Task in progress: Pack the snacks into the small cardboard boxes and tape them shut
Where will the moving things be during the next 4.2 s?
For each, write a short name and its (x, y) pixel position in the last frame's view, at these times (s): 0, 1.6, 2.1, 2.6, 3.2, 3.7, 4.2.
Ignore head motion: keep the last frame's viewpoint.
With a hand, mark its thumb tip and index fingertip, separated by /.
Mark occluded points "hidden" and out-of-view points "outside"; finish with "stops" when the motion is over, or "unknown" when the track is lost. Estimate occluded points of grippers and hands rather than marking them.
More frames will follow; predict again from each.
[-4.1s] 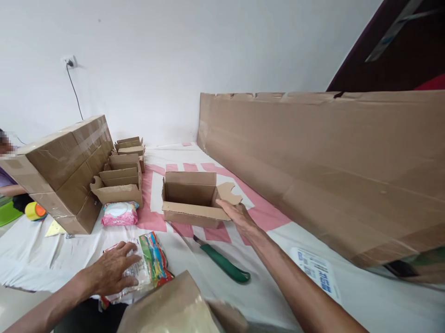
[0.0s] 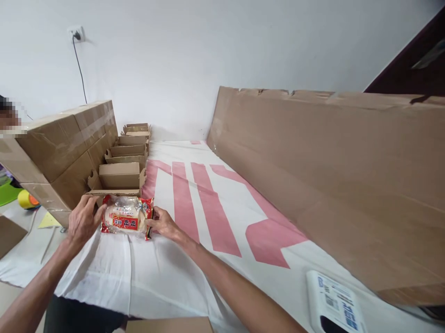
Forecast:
rice cracker packet: (127, 216) (101, 222) stops
small cardboard box with torn flaps: (169, 326) outside (158, 262) (153, 263) (156, 253) (161, 247) (161, 201)
right hand: (143, 223)/(144, 213) outside unknown

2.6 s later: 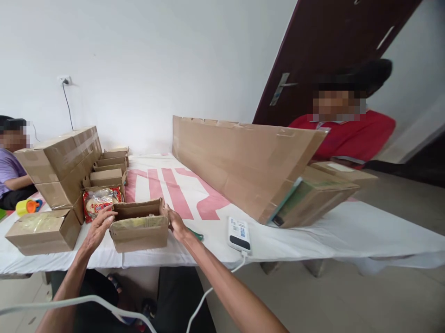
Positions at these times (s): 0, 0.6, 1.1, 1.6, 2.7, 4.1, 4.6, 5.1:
green utility knife: (197, 236) (197, 236) (197, 236) (197, 236) (195, 223) stops
small cardboard box with torn flaps: (139, 227) (141, 226) (144, 222) (142, 195) (144, 190) (143, 192) stops
left hand: (114, 216)/(117, 216) (124, 239)/(117, 205) (128, 230)/(122, 201) (127, 202)/(124, 186) (138, 198)/(137, 199) (137, 195)/(136, 191) (130, 208)/(131, 203) unknown
right hand: (165, 203)/(155, 209) (170, 217)/(167, 202) (169, 221)/(172, 203) unknown

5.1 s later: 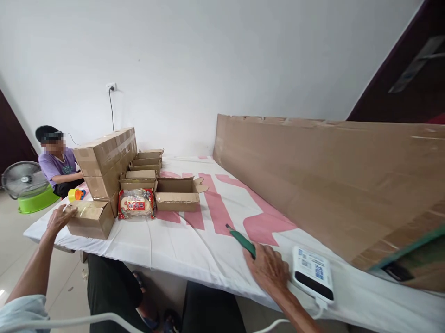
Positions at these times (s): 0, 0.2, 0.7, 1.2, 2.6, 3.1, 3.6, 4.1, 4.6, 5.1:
green utility knife: (242, 240) (242, 242) (243, 241) (248, 244) hidden (205, 236) (194, 210) (147, 215) (143, 215) (143, 215)
small cardboard box with yellowish tape: (90, 218) (91, 219) (132, 237) (155, 240) (161, 240) (162, 242) (156, 238) (156, 240) stops
right hand: (249, 248)/(252, 246) (248, 248)/(252, 246) (248, 249)/(252, 246) (223, 242)/(223, 233) unknown

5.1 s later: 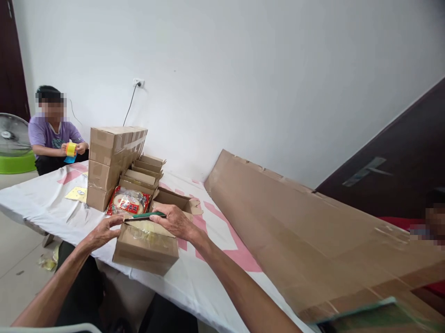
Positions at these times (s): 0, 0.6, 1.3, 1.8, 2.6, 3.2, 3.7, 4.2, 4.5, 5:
green utility knife: (147, 216) (146, 216) (146, 216) (152, 217) (203, 228) (209, 270) (242, 287) stops
small cardboard box with yellowish tape: (146, 246) (146, 245) (146, 244) (147, 242) (148, 241) (151, 238) (155, 245) (157, 242) (157, 245) (155, 249)
red snack packet: hidden hidden hidden hidden hidden (158, 239) (158, 239) (158, 239) (158, 239) (151, 245)
left hand: (129, 230)/(134, 223) (129, 229)/(132, 225) (130, 230)/(134, 223) (129, 229)/(134, 221) (128, 227)/(131, 218) (126, 245)/(130, 208) (131, 247)/(135, 210) (127, 219)/(132, 206) (137, 246)/(135, 224) (136, 263)/(135, 236)
right hand: (150, 215)/(151, 220) (152, 216)/(155, 222) (149, 217)/(148, 221) (154, 218)/(157, 223) (208, 228)/(207, 234) (207, 276)/(206, 267) (162, 242)/(167, 217) (192, 240)/(188, 228) (188, 244)/(180, 242) (163, 245)/(160, 241)

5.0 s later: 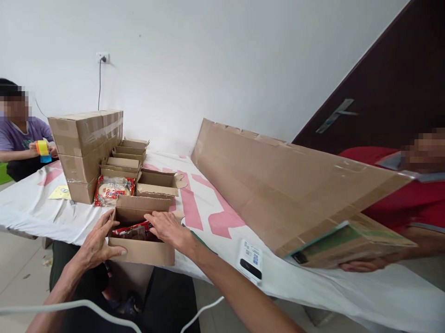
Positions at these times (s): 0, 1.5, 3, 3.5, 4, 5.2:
red snack packet: (136, 230) (149, 204) (142, 187) (142, 188) (142, 188) (145, 180)
left hand: (125, 250)/(121, 225) (131, 208)/(130, 197) (130, 194)/(130, 196) (134, 199)/(129, 200) (133, 199)/(127, 202) (133, 196)/(130, 197)

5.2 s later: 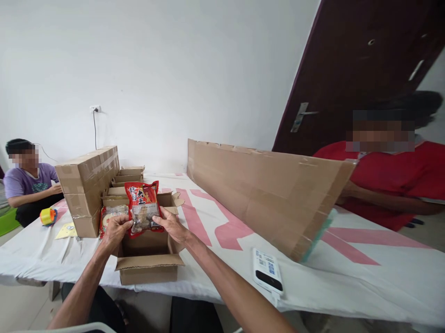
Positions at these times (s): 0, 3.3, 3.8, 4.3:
rice cracker packet: (113, 216) (122, 214) (124, 208) (127, 204)
red snack packet: (143, 206) hidden hidden (172, 243)
left hand: (136, 222)/(134, 224) (127, 225)/(119, 212) (127, 220)/(121, 206) (130, 212)/(128, 200)

